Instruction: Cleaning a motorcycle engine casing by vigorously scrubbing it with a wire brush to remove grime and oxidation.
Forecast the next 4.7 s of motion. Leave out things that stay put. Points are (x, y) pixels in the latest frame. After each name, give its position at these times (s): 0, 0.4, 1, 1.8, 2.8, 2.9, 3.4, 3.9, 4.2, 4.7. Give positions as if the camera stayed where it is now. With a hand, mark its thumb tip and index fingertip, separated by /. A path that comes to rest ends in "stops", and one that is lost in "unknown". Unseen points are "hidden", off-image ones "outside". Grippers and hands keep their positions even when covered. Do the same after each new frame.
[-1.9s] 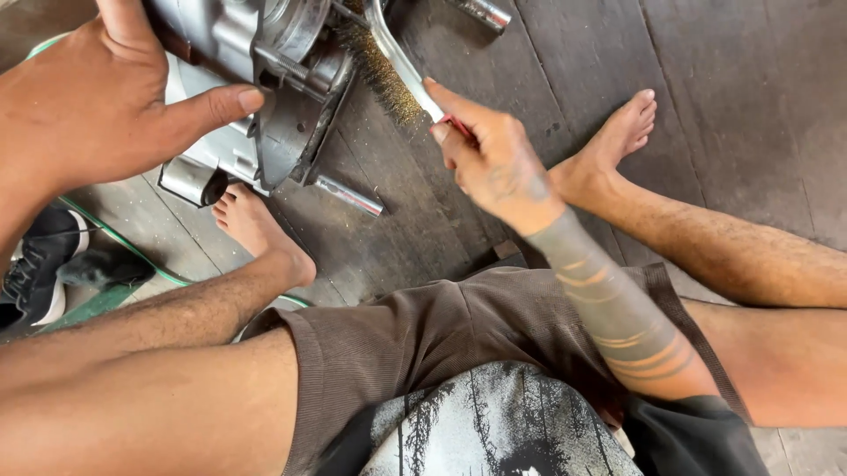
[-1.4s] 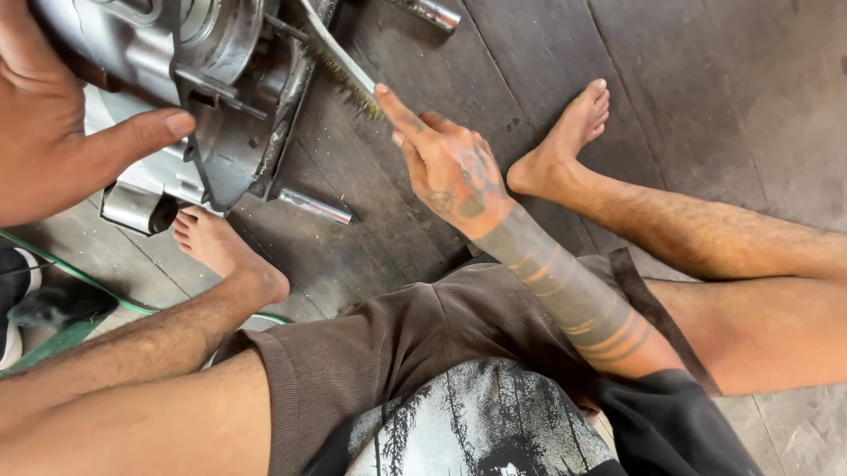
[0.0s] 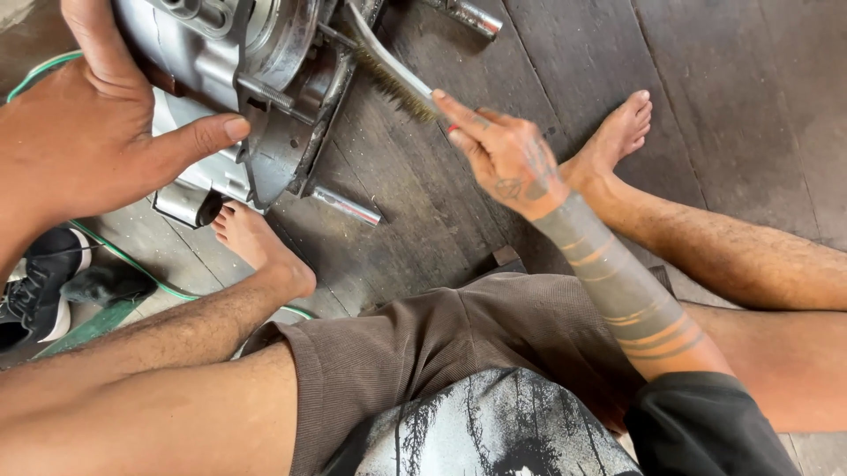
red-handled wire brush: (416, 85) (417, 70) (421, 89) (424, 67) (418, 62) (415, 64) (419, 64) (422, 78) (418, 77) (420, 60)
left hand: (238, 124)/(96, 6) (238, 125)/(97, 3) (235, 130)/outside (234, 131)/outside (234, 132)/outside (233, 134)/outside (230, 132)/outside (232, 132)/outside (229, 129)/outside (229, 132)/outside
right hand: (455, 132)/(440, 92) (463, 120)/(445, 82) (463, 133)/(445, 93) (476, 108)/(451, 74) (465, 102)/(444, 71) (469, 100)/(441, 71) (465, 112)/(440, 65) (463, 125)/(439, 77) (463, 125)/(436, 76) (466, 107)/(440, 68)

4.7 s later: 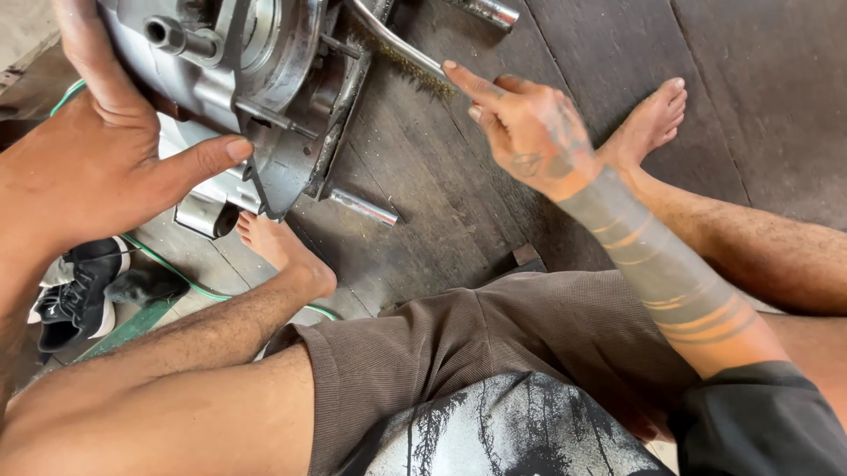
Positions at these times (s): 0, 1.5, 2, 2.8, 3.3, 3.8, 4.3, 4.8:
red-handled wire brush: (426, 63) (427, 86) (429, 67) (419, 70) (420, 53) (525, 106) (466, 75) (460, 85)
silver motorcycle engine casing: (233, 90) (229, 73) (227, 75) (221, 75) (221, 75) (209, 70) (183, 50) (185, 67)
left hand: (236, 147)/outside (228, 136)/outside (231, 141)/outside (224, 145)/outside (227, 141)/outside (218, 136)/(87, 95) (187, 184)/(64, 73) (190, 199)/(114, 83)
right hand: (475, 109)/(447, 71) (472, 122)/(448, 82) (482, 110)/(451, 72) (465, 113)/(444, 75) (482, 95)/(447, 59) (558, 137)/(531, 98) (498, 100)/(482, 68) (495, 107)/(493, 94)

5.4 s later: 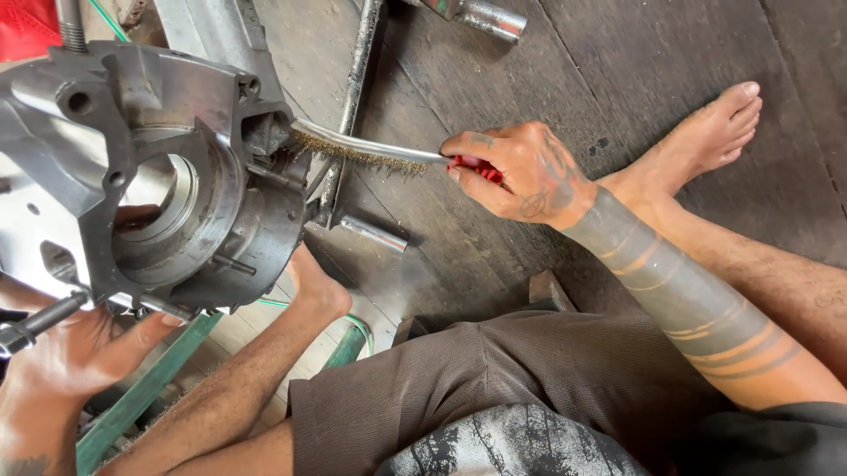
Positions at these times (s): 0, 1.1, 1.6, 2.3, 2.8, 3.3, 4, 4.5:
red-handled wire brush: (404, 155) (355, 171) (356, 143) (354, 165) (359, 154) (362, 148) (357, 166) (501, 123)
silver motorcycle engine casing: (146, 178) (158, 209) (177, 204) (150, 210) (137, 209) (142, 197) (141, 195) (146, 164)
left hand: (163, 318)/(142, 291) (198, 293)/outside (205, 295)/outside (191, 293)/outside (191, 293)/outside (194, 288)/outside (187, 289)/outside (172, 267)/(189, 293)
right hand: (455, 171)/(446, 158) (419, 213)/(394, 185) (425, 185)/(394, 152) (424, 210)/(393, 171) (426, 207)/(395, 173) (431, 195)/(395, 166) (426, 205)/(391, 172) (555, 165)/(520, 112)

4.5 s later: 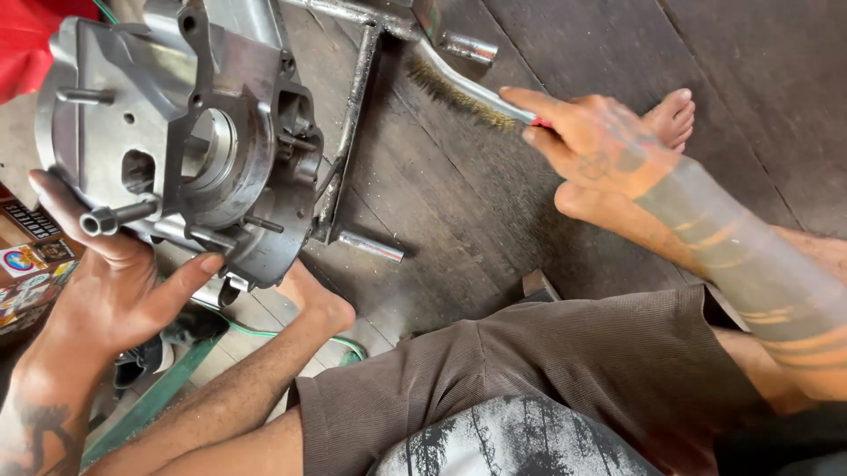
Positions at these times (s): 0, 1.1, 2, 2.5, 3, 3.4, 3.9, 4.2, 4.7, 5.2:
red-handled wire brush: (490, 100) (465, 143) (475, 133) (458, 147) (448, 149) (379, 256) (335, 232) (300, 232) (196, 199) (187, 195)
silver motorcycle engine casing: (179, 145) (200, 155) (211, 170) (211, 170) (211, 170) (211, 170) (211, 170) (206, 174) (203, 172) (195, 176)
left hand: (191, 247)/(213, 260) (223, 264)/(60, 172) (156, 285)/(52, 161) (22, 352)/outside (87, 282)/outside (73, 297)/outside (59, 334)/outside (159, 294)/(93, 199) (203, 290)/(174, 225) (200, 285)/(170, 244)
right hand: (536, 135)/(504, 95) (337, 140)/(298, 106) (564, 140)/(611, 120) (493, 176)/(501, 153) (472, 198)/(486, 201) (444, 309)/(442, 290) (403, 301)/(388, 261) (352, 290)/(341, 243) (246, 219)/(188, 184) (249, 223)/(194, 186)

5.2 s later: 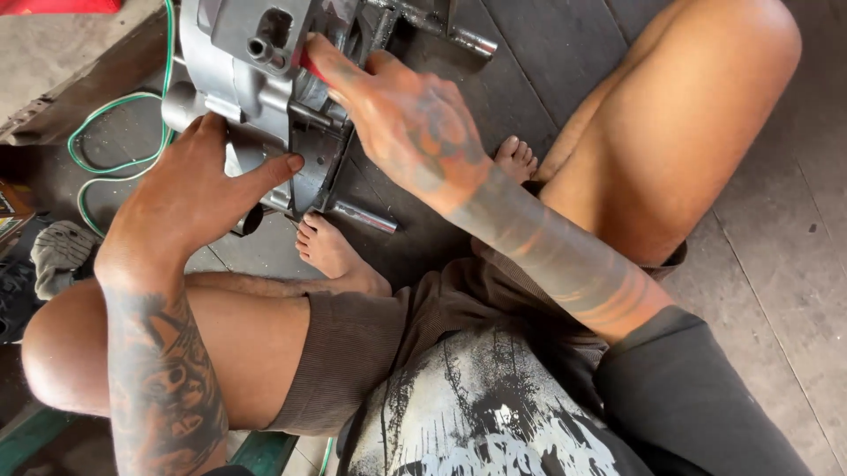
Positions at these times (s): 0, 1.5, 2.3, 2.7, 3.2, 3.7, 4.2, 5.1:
red-handled wire brush: (307, 58) (314, 62) (368, 94) (387, 112) (392, 113) (379, 106) (378, 103) (343, 82)
silver motorcycle engine casing: (258, 82) (265, 103) (261, 97) (267, 103) (268, 101) (279, 121) stops
left hand: (295, 155)/(244, 130) (297, 158)/(236, 143) (298, 160)/(231, 156) (298, 159)/(234, 156) (305, 183)/(217, 114) (303, 188)/(217, 113) (297, 187)/(221, 130) (298, 187)/(217, 113)
right hand: (350, 100)/(320, 48) (347, 95)/(325, 52) (422, 143)/(399, 87) (434, 156)/(410, 104) (435, 158)/(413, 106) (420, 143)/(401, 95) (415, 140)/(398, 87) (365, 102)/(360, 65)

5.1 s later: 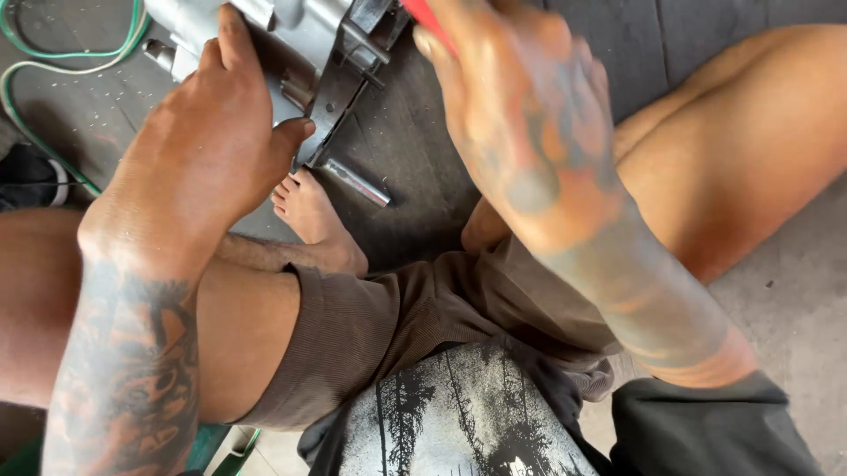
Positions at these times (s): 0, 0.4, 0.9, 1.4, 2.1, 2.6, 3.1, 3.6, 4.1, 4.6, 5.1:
red-handled wire brush: (416, 8) (420, 7) (404, 15) (408, 14) (629, 88) (810, 38) (819, 95) (838, 19) outside outside outside
silver motorcycle engine casing: (291, 46) (288, 48) (285, 52) (287, 52) (285, 52) (293, 31) (301, 37) (297, 27) (301, 7) outside outside
left hand: (310, 132)/(224, 10) (308, 133)/(228, 15) (304, 134)/(218, 15) (306, 135)/(222, 18) (303, 131)/(222, 10) (302, 150)/(239, 64) (236, 125)/(230, 30) outside/(208, 2) outside outside outside
right hand: (434, 43)/outside (430, 39)/outside (421, 49)/(437, 11) (427, 62)/outside (637, 185)/(610, 109) (820, 96)/(816, 100) (813, 67)/(820, 84) outside/(823, 87) outside/(822, 82) outside outside

